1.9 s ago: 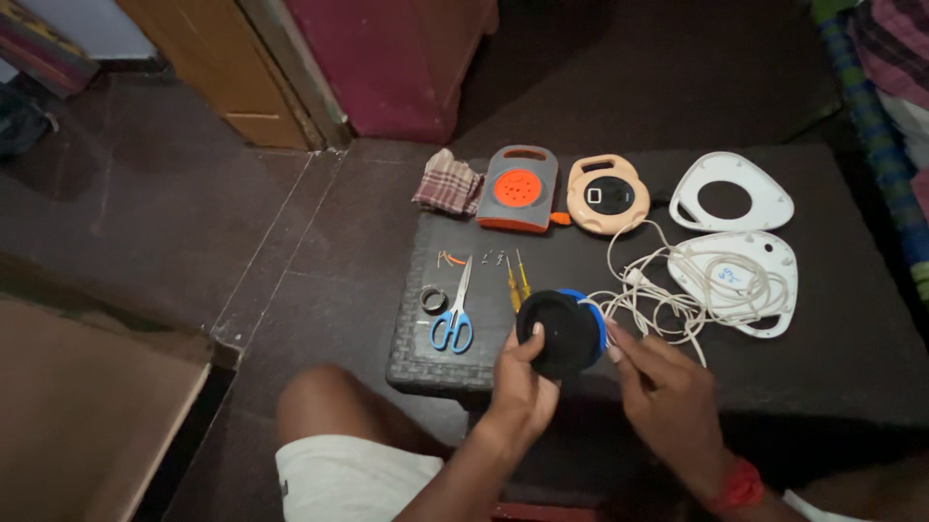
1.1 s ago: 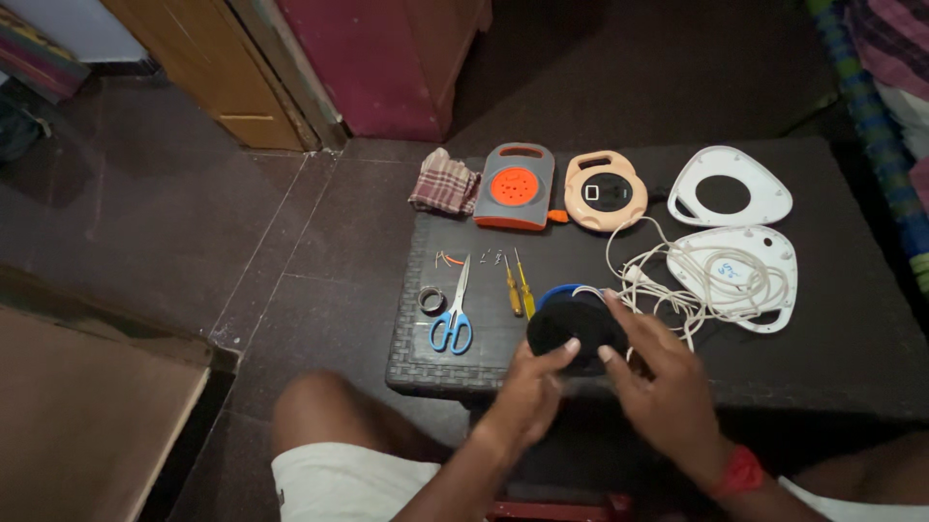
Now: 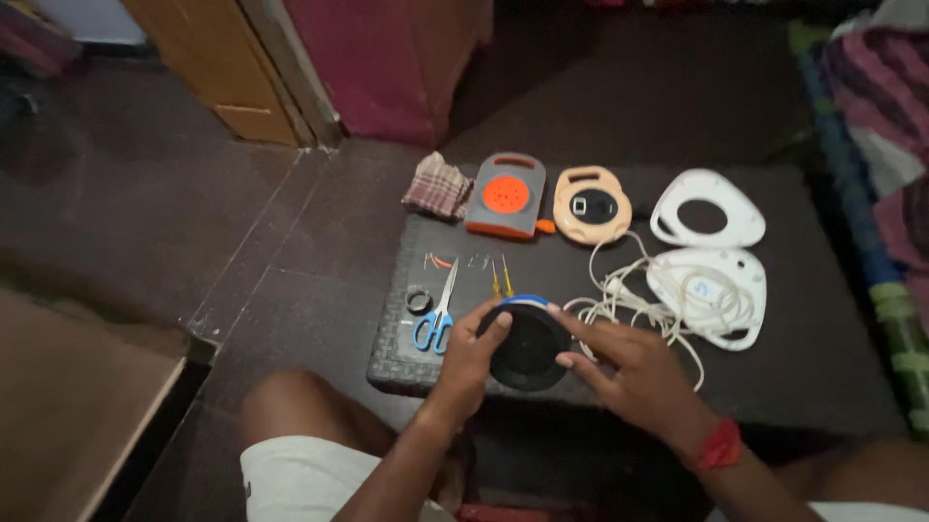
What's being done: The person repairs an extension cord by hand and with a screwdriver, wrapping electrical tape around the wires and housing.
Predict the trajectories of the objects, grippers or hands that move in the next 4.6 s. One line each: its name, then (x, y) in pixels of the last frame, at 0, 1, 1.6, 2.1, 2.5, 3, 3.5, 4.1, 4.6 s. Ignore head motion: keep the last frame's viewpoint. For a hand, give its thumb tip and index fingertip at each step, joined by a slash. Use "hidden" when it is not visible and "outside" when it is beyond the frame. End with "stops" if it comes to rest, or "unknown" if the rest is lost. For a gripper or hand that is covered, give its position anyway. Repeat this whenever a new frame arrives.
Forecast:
black and blue cord spool: (524, 344) (548, 351) (571, 343) (562, 327) (542, 320) (544, 332) (536, 331) (540, 337) (578, 348)
left hand: (508, 315)/(523, 311) (559, 392)/(553, 323) (573, 349)/(574, 322) (570, 340)/(563, 301) (556, 329)/(546, 298) (540, 307)/(536, 288) (513, 302)/(529, 299) (509, 327)/(525, 320) (571, 342)/(572, 332)
right hand: (561, 365)/(551, 309) (587, 375)/(568, 308) (627, 351)/(616, 335) (642, 343)/(639, 324) (650, 343)/(647, 333) (651, 340)/(649, 331) (609, 365)/(596, 334) (559, 386)/(579, 336) (606, 346)/(596, 308)

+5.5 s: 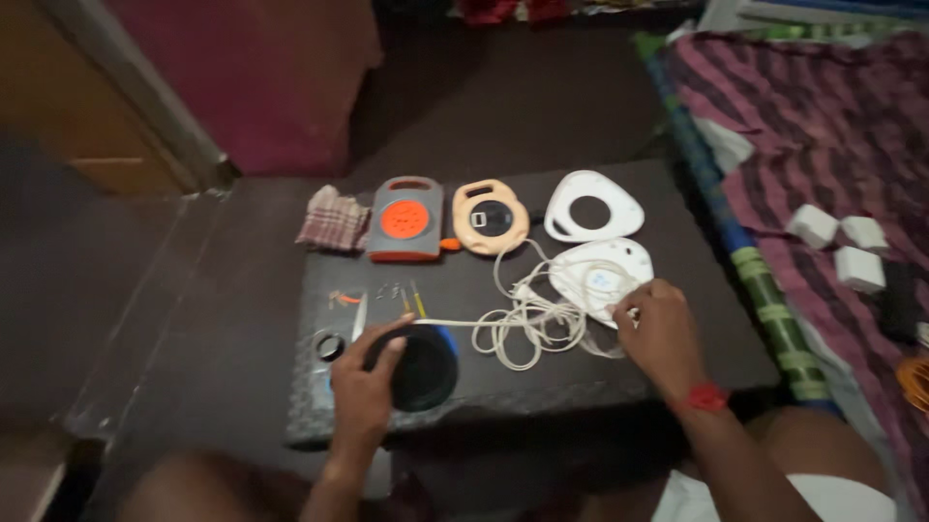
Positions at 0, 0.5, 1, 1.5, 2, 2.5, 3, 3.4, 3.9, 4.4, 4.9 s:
black and blue cord spool: (417, 365) (476, 390) (465, 377) (438, 366) (464, 365) (465, 386) (438, 362) (454, 365) (471, 388) (458, 385) (441, 369)
white power cord with plug: (543, 312) (550, 332) (544, 312) (528, 320) (549, 317) (540, 320) (532, 325) (540, 323) (538, 323) stops
left hand: (398, 337)/(404, 318) (467, 375)/(478, 350) (450, 354)/(463, 338) (405, 347)/(428, 331) (455, 370)/(460, 349) (457, 349)/(470, 334) (399, 344)/(429, 335) (413, 363)/(451, 349) (471, 366)/(460, 328) (443, 348)/(451, 338) (407, 338)/(429, 334)
right hand: (616, 308)/(622, 310) (560, 351)/(554, 324) (519, 382)/(495, 346) (474, 401)/(467, 360) (488, 385)/(496, 329) (482, 401)/(479, 349) (476, 404)/(468, 363) (468, 412)/(486, 354) (487, 393)/(474, 355) (487, 396)/(478, 353) (468, 420)/(468, 354)

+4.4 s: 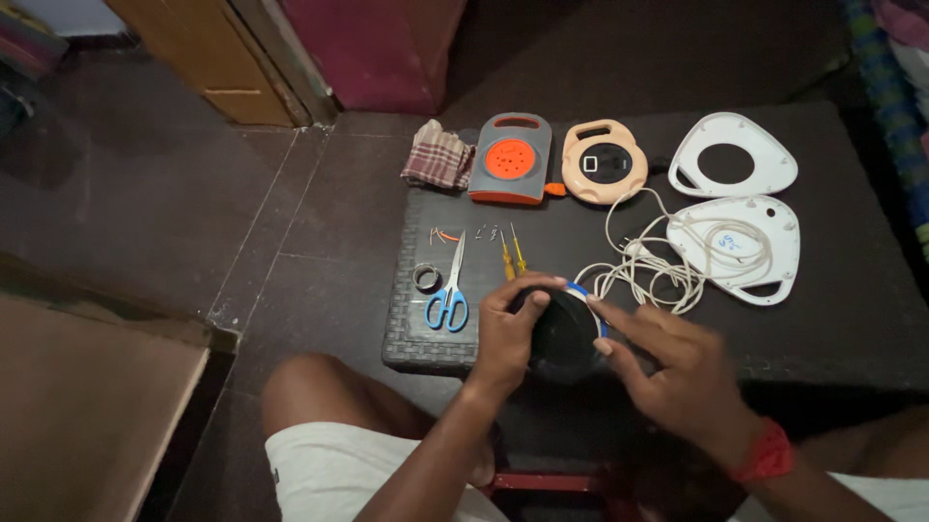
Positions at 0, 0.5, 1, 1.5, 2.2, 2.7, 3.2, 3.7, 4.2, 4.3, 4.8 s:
black and blue cord spool: (566, 331) (542, 312) (571, 319) (568, 342) (542, 318) (600, 352) (582, 339) (601, 359) (597, 357) (586, 339) (508, 282)
white power cord with plug: (660, 273) (654, 276) (662, 271) (659, 273) (656, 279) (663, 272) (663, 273) (659, 273) (659, 273) (661, 268) (650, 289)
left hand: (552, 290)/(559, 281) (508, 276)/(528, 275) (528, 286)/(549, 281) (574, 305)/(570, 297) (496, 278)/(519, 278) (562, 303)/(585, 302) (551, 295)/(568, 297) (569, 317)/(601, 332) (574, 313)/(595, 324) (563, 299)/(587, 308) (473, 256)/(494, 255)
right hand: (600, 346)/(595, 300) (569, 367)/(576, 300) (602, 335)/(599, 275) (591, 340)/(584, 303) (575, 340)/(572, 286) (612, 324)/(594, 298) (607, 333)/(596, 292) (619, 332)/(597, 305) (611, 340)/(598, 296) (623, 334)/(608, 283) (697, 291)/(695, 288)

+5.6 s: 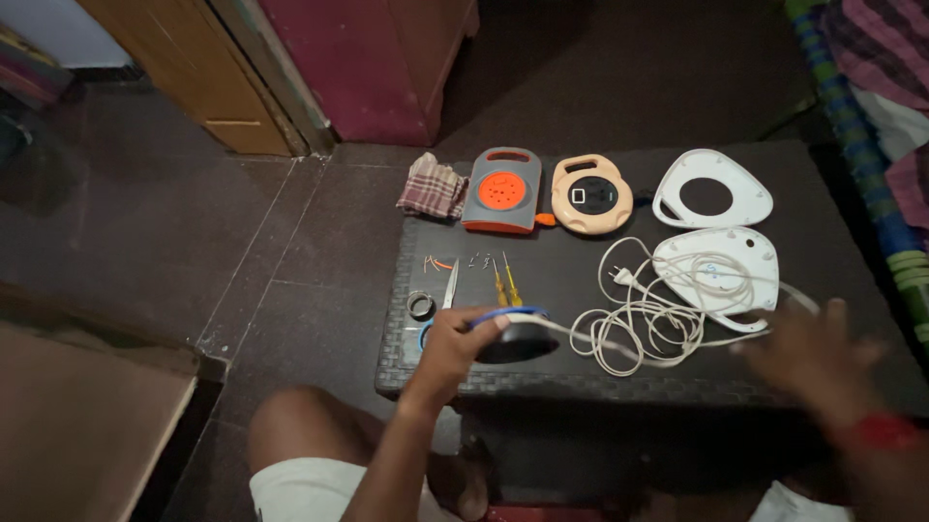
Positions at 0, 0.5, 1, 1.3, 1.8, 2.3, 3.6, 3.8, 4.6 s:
black and blue cord spool: (511, 334) (555, 364) (554, 360) (546, 349) (570, 364) (546, 351) (555, 353) (545, 349) (575, 345)
white power cord with plug: (650, 319) (654, 316) (649, 310) (647, 310) (646, 310) (647, 312) (644, 307) (643, 312) (646, 295)
left hand: (503, 323)/(513, 323) (553, 358)/(561, 343) (534, 334)/(553, 337) (517, 321)/(547, 319) (549, 327)/(563, 318) (530, 318)/(541, 308) (548, 316)/(560, 306) (529, 308)/(544, 307) (547, 318)/(555, 297)
right hand: (739, 352)/(760, 302) (589, 372)/(569, 337) (591, 358)/(577, 326) (574, 373)/(568, 320) (580, 358)/(570, 323) (571, 364)/(574, 316) (574, 353)/(576, 313) (566, 367)/(568, 314) (595, 337)/(588, 299)

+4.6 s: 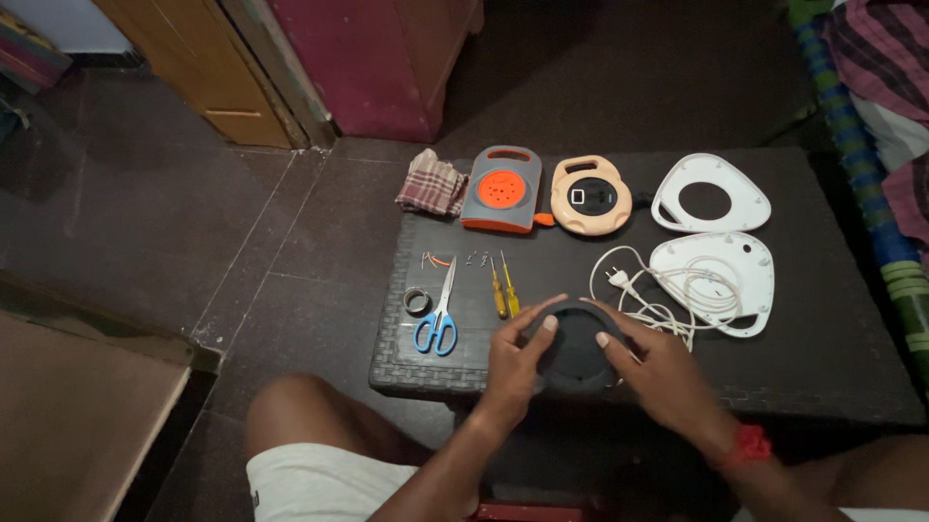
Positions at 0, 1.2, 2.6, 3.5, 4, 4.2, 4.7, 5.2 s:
black and blue cord spool: (579, 347) (590, 346) (534, 343) (560, 354) (552, 350) (549, 348) (535, 339) (478, 310)
white power cord with plug: (652, 299) (661, 302) (642, 326) (647, 317) (645, 317) (645, 319) (641, 327) (619, 326)
left hand: (552, 319)/(561, 298) (551, 322)/(569, 304) (500, 321)/(517, 316) (553, 320)/(558, 306) (544, 311)/(549, 301) (537, 309)/(543, 300) (508, 302)/(524, 299) (443, 279)/(462, 280)
right hand: (600, 339)/(593, 301) (615, 332)/(600, 318) (538, 389)/(566, 306) (572, 354)/(569, 309) (566, 366)/(564, 308) (563, 370)/(563, 306) (562, 381)/(561, 308) (606, 330)/(607, 332)

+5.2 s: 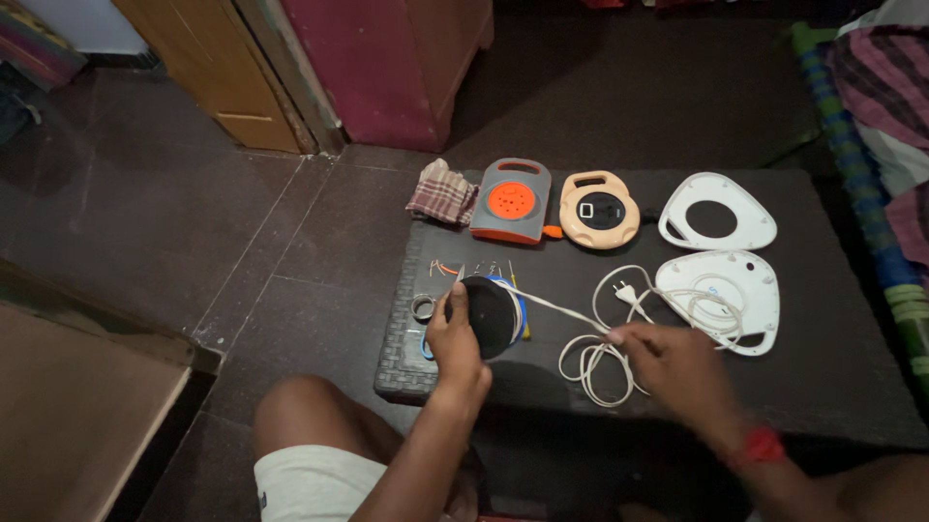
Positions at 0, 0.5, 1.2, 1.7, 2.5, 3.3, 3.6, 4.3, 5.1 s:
black and blue cord spool: (488, 316) (470, 310) (490, 323) (542, 355) (535, 345) (539, 346) (549, 346) (572, 355) (556, 334)
white power cord with plug: (627, 336) (639, 339) (651, 316) (650, 313) (649, 325) (652, 325) (654, 323) (660, 317) (641, 310)
left hand: (455, 284)/(472, 286) (434, 283)/(450, 282) (454, 288)/(470, 288) (543, 326)/(545, 312) (521, 309)/(528, 302) (519, 311)/(528, 305) (500, 314)/(534, 298) (540, 320)/(558, 329) (549, 334)/(563, 306)
right hand: (615, 340)/(615, 342) (606, 412)/(634, 396) (634, 356)/(634, 341) (594, 352)/(588, 308) (575, 371)/(568, 330) (559, 374)/(567, 317) (574, 359)/(575, 311) (604, 353)/(590, 320) (625, 350)/(616, 333)

